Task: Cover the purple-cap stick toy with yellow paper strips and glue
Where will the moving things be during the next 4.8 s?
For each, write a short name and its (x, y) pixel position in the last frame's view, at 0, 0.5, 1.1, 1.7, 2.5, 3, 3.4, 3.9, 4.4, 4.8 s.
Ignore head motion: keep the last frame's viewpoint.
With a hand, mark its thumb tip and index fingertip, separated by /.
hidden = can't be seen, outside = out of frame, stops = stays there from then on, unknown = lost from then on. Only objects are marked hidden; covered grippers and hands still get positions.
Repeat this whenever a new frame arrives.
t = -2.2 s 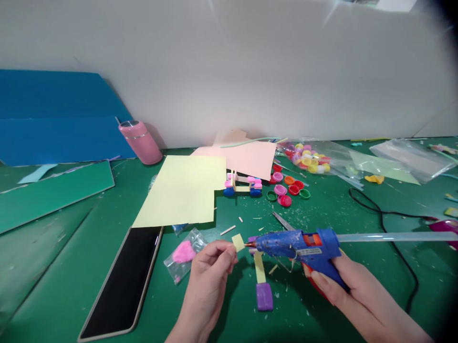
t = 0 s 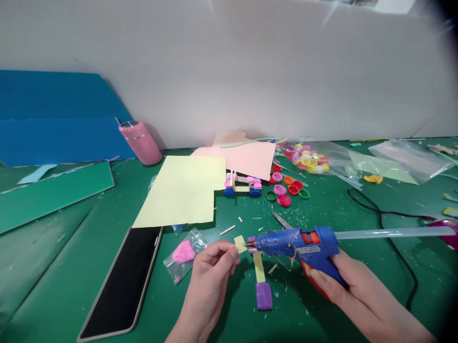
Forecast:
blue hot glue gun: (308, 245) (302, 240) (306, 244) (310, 248) (304, 240) (328, 225) (338, 214) stops
small yellow paper strip: (240, 245) (241, 245) (239, 244) (239, 243) (242, 245) (243, 246) (239, 238) (243, 233) (250, 240) (250, 242)
left hand: (239, 248)/(237, 253) (239, 249)/(237, 255) (238, 247)/(236, 253) (236, 247)/(235, 251) (240, 248)/(239, 255) (240, 249)/(239, 256) (234, 242)/(234, 247) (242, 237)/(241, 244) (249, 241)/(249, 249) (249, 243)/(248, 250)
right hand: (314, 272)/(319, 288) (308, 263)/(312, 280) (312, 271)/(315, 284) (316, 277)/(315, 284) (311, 269)/(314, 280) (336, 245)/(330, 237) (345, 228)/(342, 225) (321, 228)/(314, 218) (271, 227)/(264, 224) (266, 238)/(258, 229)

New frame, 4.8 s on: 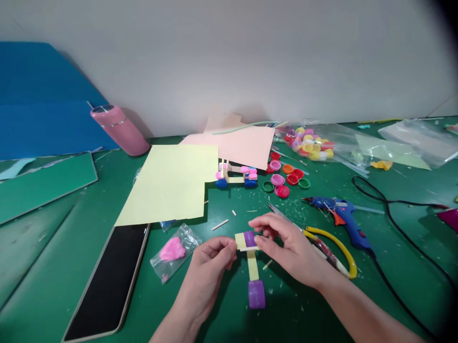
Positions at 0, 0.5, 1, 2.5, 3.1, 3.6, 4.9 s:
small yellow paper strip: (240, 241) (241, 243) (243, 244) (243, 244) (242, 244) (231, 237) (221, 222)
left hand: (238, 243)/(238, 250) (239, 245)/(237, 253) (240, 245)/(238, 252) (241, 244)/(238, 252) (241, 245)/(238, 253) (230, 239)/(228, 247) (220, 228)/(220, 236)
right hand: (258, 238)/(250, 228) (258, 261)/(248, 234) (257, 260)/(247, 235) (260, 250)/(250, 231) (260, 250)/(250, 231) (259, 251)/(249, 230) (328, 265)/(319, 239)

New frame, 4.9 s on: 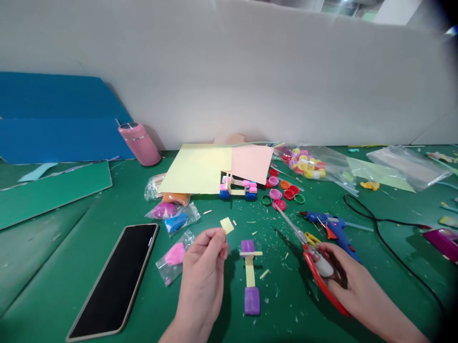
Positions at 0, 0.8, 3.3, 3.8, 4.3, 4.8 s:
small yellow paper strip: (227, 225) (248, 218) (257, 223) (258, 223) (258, 225) (259, 227)
red and yellow handled scissors: (315, 255) (278, 272) (283, 277) (291, 271) (297, 266) (304, 261)
left hand: (226, 230)/(226, 237) (247, 221)/(249, 224) (254, 226)/(258, 232) stops
right hand: (320, 274)/(313, 250) (275, 302)/(263, 271) (290, 285)/(276, 279) unknown

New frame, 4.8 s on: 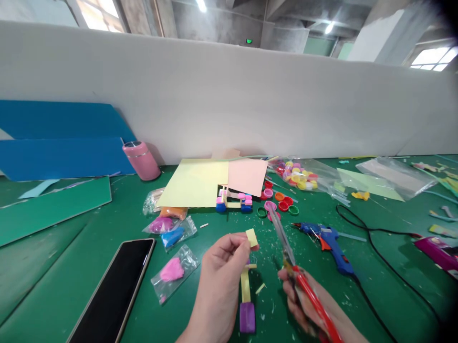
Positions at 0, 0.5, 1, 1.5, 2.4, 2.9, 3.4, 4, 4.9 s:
small yellow paper strip: (251, 238) (226, 254) (236, 258) (238, 260) (239, 259) (238, 260) (238, 261) (239, 260) (238, 264)
red and yellow handled scissors: (294, 272) (308, 268) (305, 263) stops
left hand: (248, 240)/(251, 246) (223, 260)/(225, 265) (234, 261)/(237, 267) (236, 262)/(238, 268) (237, 262)/(240, 269) (236, 262)/(238, 266) (240, 266)/(238, 266) (240, 265)/(238, 268) (240, 265)/(239, 271)
right hand: (290, 282)/(280, 279) (313, 276)/(314, 260) (242, 245)/(235, 247) (247, 274)/(239, 257) (249, 268)/(246, 270) (248, 268)/(246, 269) (246, 267)/(246, 270) (243, 270)/(236, 265) (243, 267)/(233, 266)

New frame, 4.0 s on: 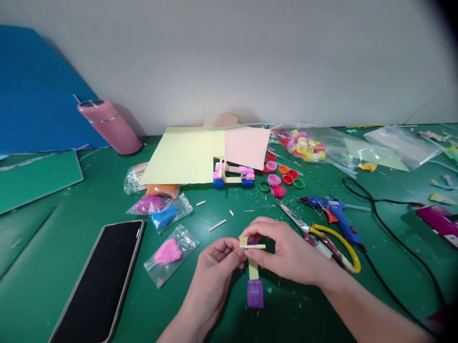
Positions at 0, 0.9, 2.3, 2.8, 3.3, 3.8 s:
purple-cap stick toy: (253, 269) (253, 267) (253, 269) (254, 270) (259, 253) (259, 251)
left hand: (246, 248)/(243, 250) (246, 248)/(245, 254) (247, 250)/(245, 252) (244, 253)/(244, 257) (250, 246)/(250, 245) (250, 251)/(245, 240)

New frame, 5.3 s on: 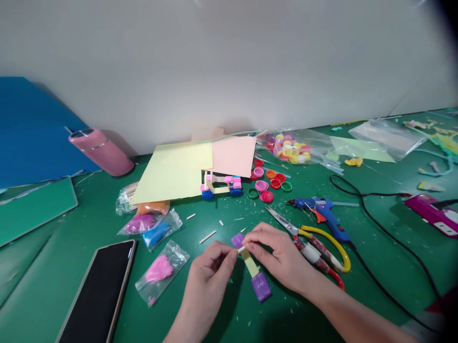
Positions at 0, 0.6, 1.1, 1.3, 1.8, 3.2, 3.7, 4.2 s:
small yellow paper strip: (241, 250) (234, 259) (237, 256) (235, 258) (234, 257) hidden (215, 263) (215, 263)
purple-cap stick toy: (251, 266) (249, 273) (248, 274) (249, 274) (247, 274) (231, 279) stops
left hand: (238, 251)/(240, 263) (236, 265)/(245, 261) (236, 261)/(244, 263) (237, 264)/(243, 256) (235, 260)/(240, 259) (218, 262)/(222, 263) (207, 262)/(210, 247) (191, 328)/(194, 308)
right hand: (248, 245)/(241, 252) (248, 252)/(240, 257) (248, 251)/(240, 254) (249, 250)/(241, 255) (247, 252)/(238, 253) (238, 256)/(230, 260) (259, 249)/(250, 243) (320, 262)/(314, 237)

